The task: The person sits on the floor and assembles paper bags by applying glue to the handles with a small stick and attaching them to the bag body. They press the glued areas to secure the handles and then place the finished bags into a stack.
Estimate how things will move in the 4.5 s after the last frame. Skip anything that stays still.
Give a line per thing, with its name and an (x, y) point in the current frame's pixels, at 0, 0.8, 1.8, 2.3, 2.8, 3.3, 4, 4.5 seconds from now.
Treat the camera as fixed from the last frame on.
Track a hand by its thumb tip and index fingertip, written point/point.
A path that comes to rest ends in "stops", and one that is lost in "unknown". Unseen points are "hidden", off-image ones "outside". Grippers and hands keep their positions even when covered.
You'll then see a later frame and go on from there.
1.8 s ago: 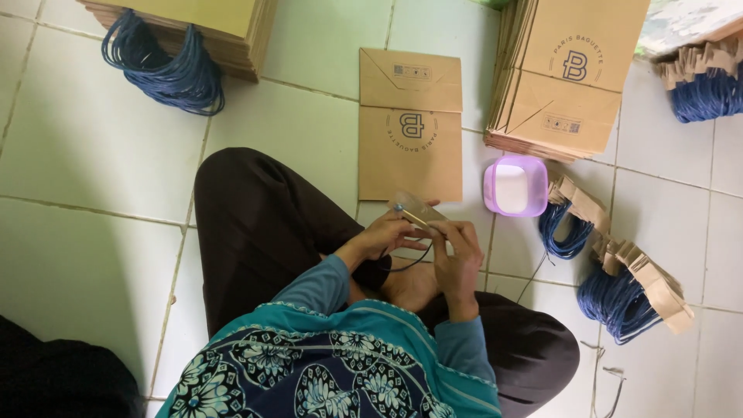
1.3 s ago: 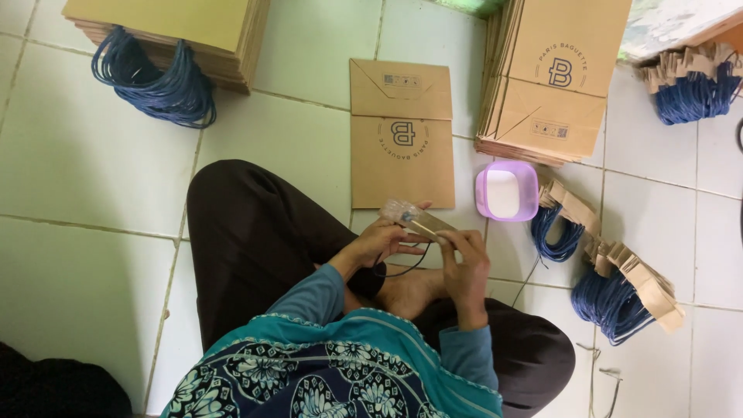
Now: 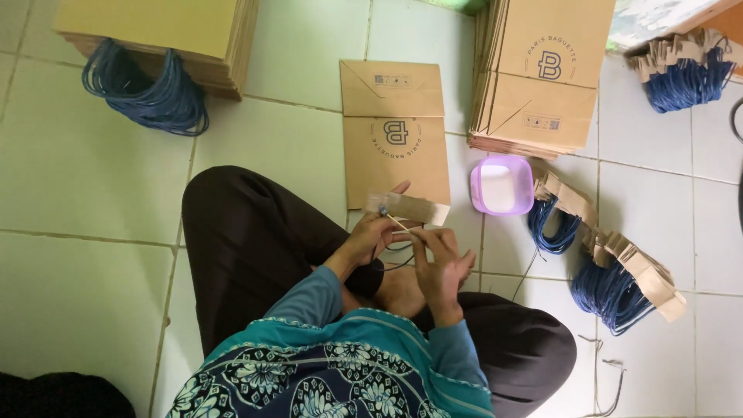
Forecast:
blue cord handle with paper strip: (405, 221) (401, 214) (449, 222) (406, 217) stops
small glue stick: (397, 222) (515, 205) stops
left hand: (402, 224)/(404, 183) (393, 219)/(400, 183) (392, 191)/(390, 185) (396, 187)/(398, 185) (401, 195)/(398, 193) (397, 200)/(395, 198) stops
right hand: (412, 236)/(412, 233) (471, 222)/(471, 217) (477, 228)/(482, 225) (431, 223)/(433, 222) (425, 210)/(428, 208) stops

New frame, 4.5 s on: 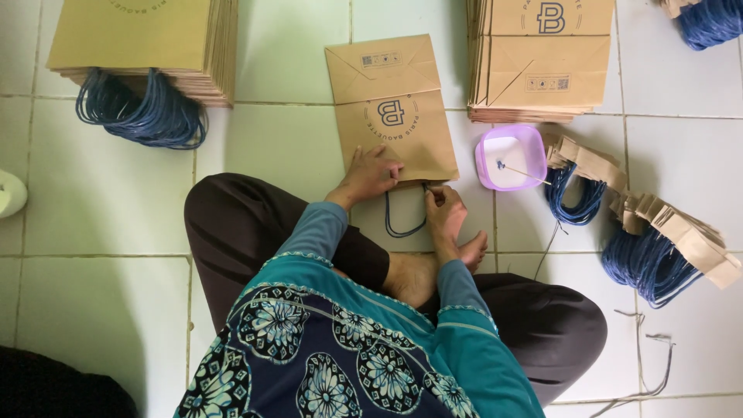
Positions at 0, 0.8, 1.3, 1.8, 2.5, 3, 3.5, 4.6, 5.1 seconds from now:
blue cord handle with paper strip: (405, 200) (406, 200) (409, 186) (400, 148) (394, 142) (396, 143) (398, 168) hidden hidden
left hand: (397, 183)/(396, 181) (388, 189)/(404, 176) (380, 174)/(388, 168) (366, 160)/(371, 158) (362, 151)/(367, 155) (362, 153)/(367, 154) (370, 173)/(390, 155) (404, 166)/(409, 141) (400, 162)/(402, 135)
right hand: (426, 192)/(431, 191) (427, 192)/(431, 191) (450, 173)/(449, 164) (426, 148)/(427, 146) (422, 146)/(426, 146) (429, 149)/(429, 153) (425, 155)/(407, 147) (432, 179)/(405, 160) (401, 174)/(399, 148)

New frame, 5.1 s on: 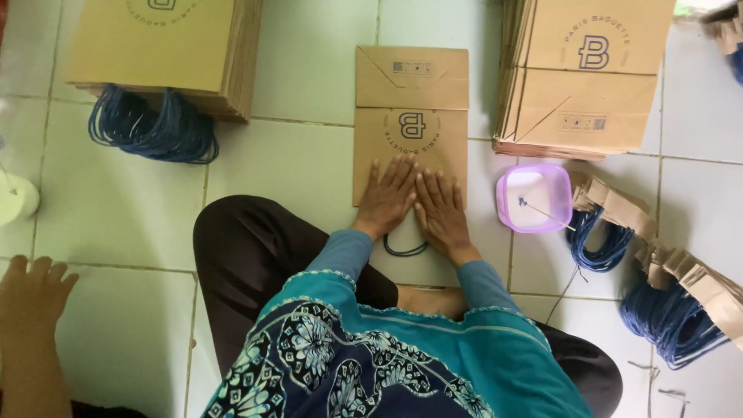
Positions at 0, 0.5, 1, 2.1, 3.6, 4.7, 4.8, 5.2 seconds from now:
brown paper bag with logo: (411, 125) (410, 126) (411, 127) (412, 129) (274, 6) (172, 0) stops
left hand: (416, 193)/(420, 165) (416, 188)/(414, 160) (415, 189)/(413, 160) (416, 206)/(419, 179) (145, 85)/(132, 43) (309, 143)/(311, 119) (379, 192)/(385, 170) (447, 230)/(441, 214)
right hand: (415, 205)/(416, 177) (412, 205)/(415, 177) (413, 206)/(416, 177) (407, 214)/(417, 186) (310, 105)/(328, 79) (479, 292)/(479, 268) (582, 349)/(584, 331) outside

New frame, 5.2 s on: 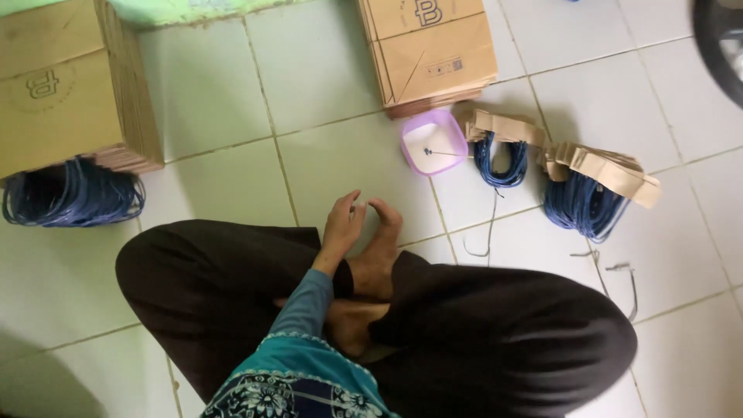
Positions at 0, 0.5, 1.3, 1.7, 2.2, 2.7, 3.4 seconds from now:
purple glue tub: (433, 143) (433, 143) (433, 143) (433, 143) (436, 148) (441, 152) (495, 159)
small bundle of blue handles: (502, 149) (502, 149) (502, 149) (502, 149) (502, 149) (495, 155) (559, 153)
large bundle of blue handles: (592, 192) (592, 192) (592, 192) (586, 185) (644, 181) (658, 170) (658, 170)
left hand: (364, 202)/(359, 191) (370, 180)/(375, 179) (388, 150)/(385, 141) (411, 120)/(407, 109) (402, 131)/(382, 118) (405, 148)/(402, 139) (379, 111)/(365, 107)
right hand: (545, 350)/(555, 334) (508, 337)/(526, 319) (402, 205)/(403, 186) (537, 190)/(548, 187) (644, 193)/(640, 196) (477, 196)/(485, 174) (552, 99)/(561, 79)

